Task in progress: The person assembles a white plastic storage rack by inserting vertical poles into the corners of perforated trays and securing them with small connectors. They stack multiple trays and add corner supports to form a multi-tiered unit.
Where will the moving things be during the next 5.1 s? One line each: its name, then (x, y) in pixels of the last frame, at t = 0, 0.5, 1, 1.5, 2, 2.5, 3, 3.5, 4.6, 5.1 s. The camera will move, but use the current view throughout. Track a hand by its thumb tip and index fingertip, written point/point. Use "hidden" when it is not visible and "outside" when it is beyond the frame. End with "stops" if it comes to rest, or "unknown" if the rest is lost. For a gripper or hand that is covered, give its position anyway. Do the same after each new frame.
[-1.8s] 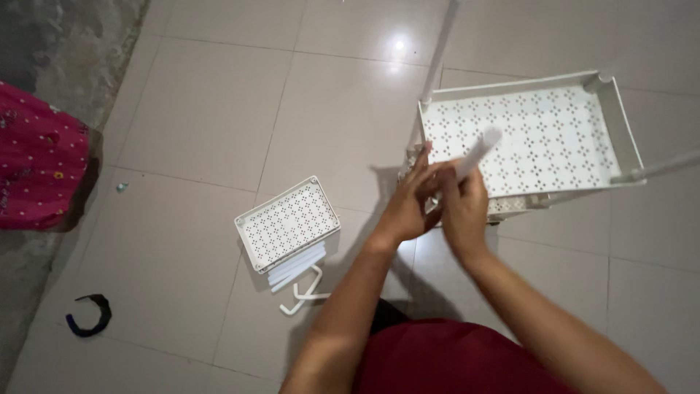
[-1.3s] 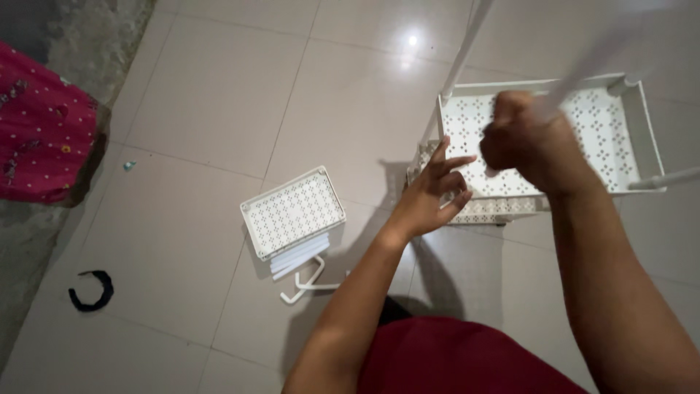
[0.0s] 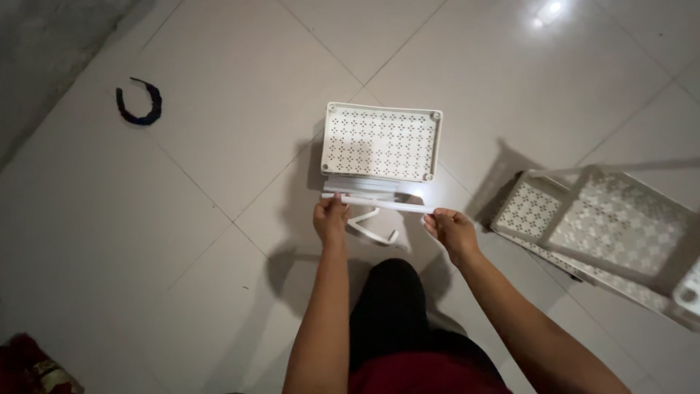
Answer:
white tiered storage rack: (607, 235) (607, 235) (607, 235) outside outside outside outside outside outside outside
left hand: (336, 194)/(336, 199) (344, 206)/(337, 197) (348, 199)/(341, 188) (503, 182)/(503, 172) outside outside outside outside outside outside
right hand: (440, 213)/(435, 213) (425, 210)/(422, 204) (455, 193)/(449, 190) (686, 238)/outside outside outside outside outside outside outside

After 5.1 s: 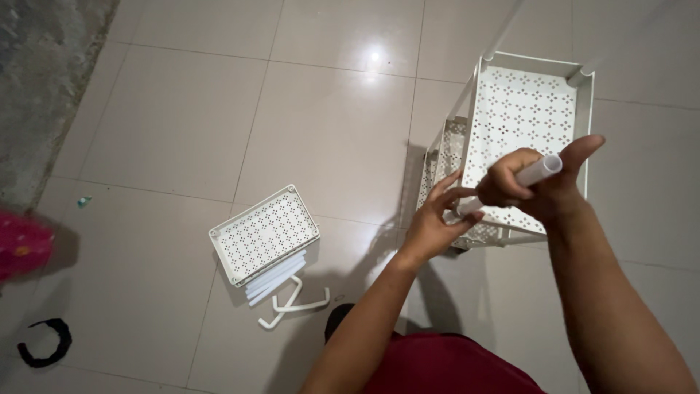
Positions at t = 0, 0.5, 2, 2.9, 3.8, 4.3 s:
white tiered storage rack: (516, 148) (523, 151) (527, 156) (512, 167) (501, 223) (501, 223)
white plastic pole: (507, 187) (507, 187) (515, 191) (562, 132) (320, 269) (306, 287)
left hand: (483, 217)/(476, 192) (485, 219)/(478, 188) (486, 224)/(478, 186) (481, 227)/(470, 176) (288, 295)/(292, 291) (273, 304)/(272, 300)
right hand: (607, 141)/(530, 194) (504, 169)/(506, 196) (574, 153)/(515, 202) (629, 121)/(557, 180) (350, 237)/(350, 219) (343, 271)/(340, 266)

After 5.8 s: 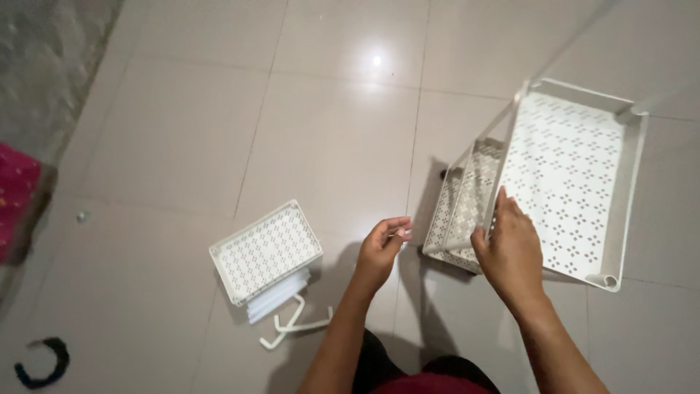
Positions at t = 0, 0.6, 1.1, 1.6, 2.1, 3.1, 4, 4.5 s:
white tiered storage rack: (552, 188) (520, 201) (530, 194) (530, 185) (538, 179) (546, 177) (536, 173) (538, 175)
white plastic pole: (571, 41) (571, 41) (471, 209) (484, 211) (505, 210) (531, 211) (502, 198) (500, 205)
left hand: (402, 231)/(407, 220) (450, 233)/(434, 201) (454, 239)/(453, 198) (465, 236)/(456, 215) (471, 230)/(462, 217) (486, 239)/(476, 224) (471, 231)/(460, 213) (469, 232)/(460, 211)
right hand: (478, 231)/(505, 191) (604, 273)/(586, 255) (467, 208)/(465, 198) (473, 207)/(486, 222) (509, 190)/(497, 212) (528, 210)/(535, 224) (479, 195)/(492, 211) (496, 209)/(495, 218)

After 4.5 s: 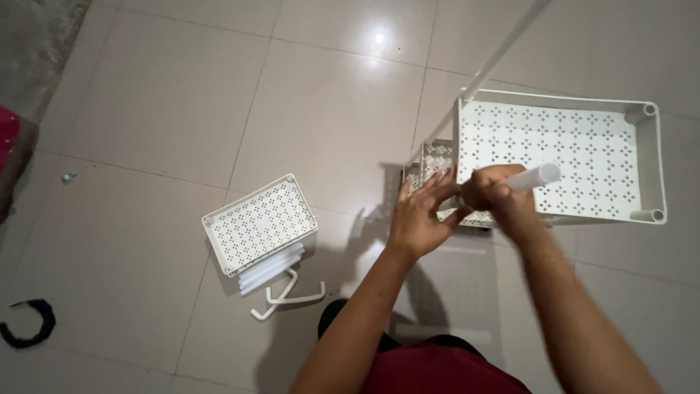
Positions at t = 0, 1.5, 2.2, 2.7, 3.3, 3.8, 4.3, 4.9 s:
white tiered storage rack: (544, 162) (502, 211) (502, 211) (502, 211) (502, 211) (502, 211) (561, 169) (573, 171)
white plastic pole: (506, 186) (312, 250) (305, 278) (302, 278) hidden hidden hidden hidden
white plastic pole: (509, 44) (509, 44) (509, 44) (509, 44) (509, 44) (509, 44) (539, 102) (549, 108)
left hand: (471, 213)/(464, 191) (256, 262)/(256, 255) (270, 300)/(266, 294) (280, 297)/(277, 292) (325, 236)/(327, 228) (437, 176)/(443, 163) (499, 169)/(464, 130) (487, 157)/(479, 136)
right hand: (504, 188)/(500, 199) (360, 235)/(356, 232) (342, 257)/(342, 260) (342, 260)/(350, 258) (377, 230)/(374, 225) (559, 20)/outside (512, 86)/(499, 118) (521, 93)/(514, 116)

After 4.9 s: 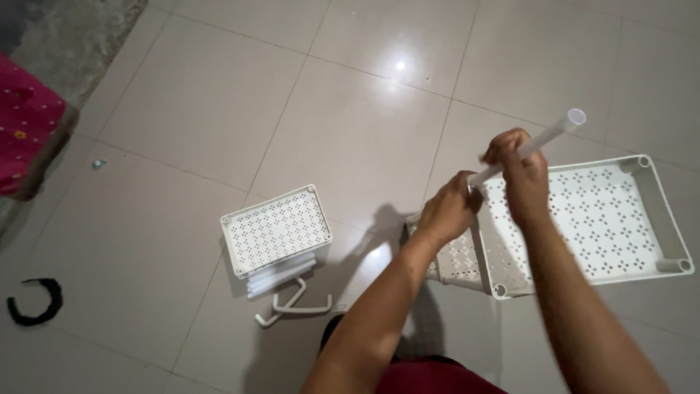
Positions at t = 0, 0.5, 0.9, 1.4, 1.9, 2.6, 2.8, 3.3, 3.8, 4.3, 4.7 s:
white tiered storage rack: (563, 228) (559, 231) (555, 228) (551, 231) (549, 229) (544, 235) (544, 239) (546, 241) (493, 266) stops
white plastic pole: (525, 149) (530, 163) (525, 163) (528, 159) (517, 157) (514, 156) (524, 168) (558, 138) (495, 174) (314, 250) (272, 283)
left hand: (480, 195)/(474, 178) (479, 201)/(472, 184) (474, 199)/(468, 183) (478, 195)/(472, 182) (471, 198)/(465, 182) (470, 198)/(464, 183) (470, 199)/(464, 183) (470, 203)/(464, 187) (440, 225)/(436, 209) (273, 267)/(275, 257) (245, 297)/(241, 300)
right hand: (506, 139)/(501, 158) (500, 150)/(510, 175) (523, 141)/(508, 164) (519, 154)/(511, 160) (511, 140)/(507, 164) (514, 143)/(498, 160) (516, 162)/(498, 172) (559, 131)/(537, 158) (519, 156)/(490, 173) (379, 238)/(375, 228) (329, 269)/(330, 266)

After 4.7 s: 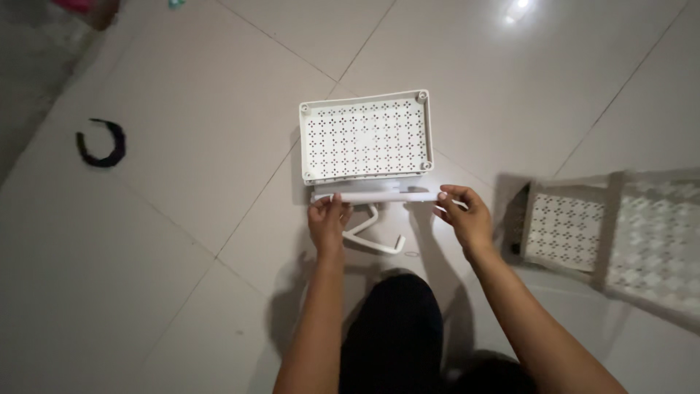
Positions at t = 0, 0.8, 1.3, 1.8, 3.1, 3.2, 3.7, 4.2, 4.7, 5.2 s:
white tiered storage rack: (618, 235) (618, 235) (618, 235) outside outside outside outside outside outside outside
left hand: (336, 199)/(330, 201) (414, 203)/(417, 190) outside outside (699, 115)/(682, 93) outside outside outside outside outside
right hand: (444, 197)/(442, 193) (512, 220)/(512, 209) outside outside outside outside outside outside outside outside

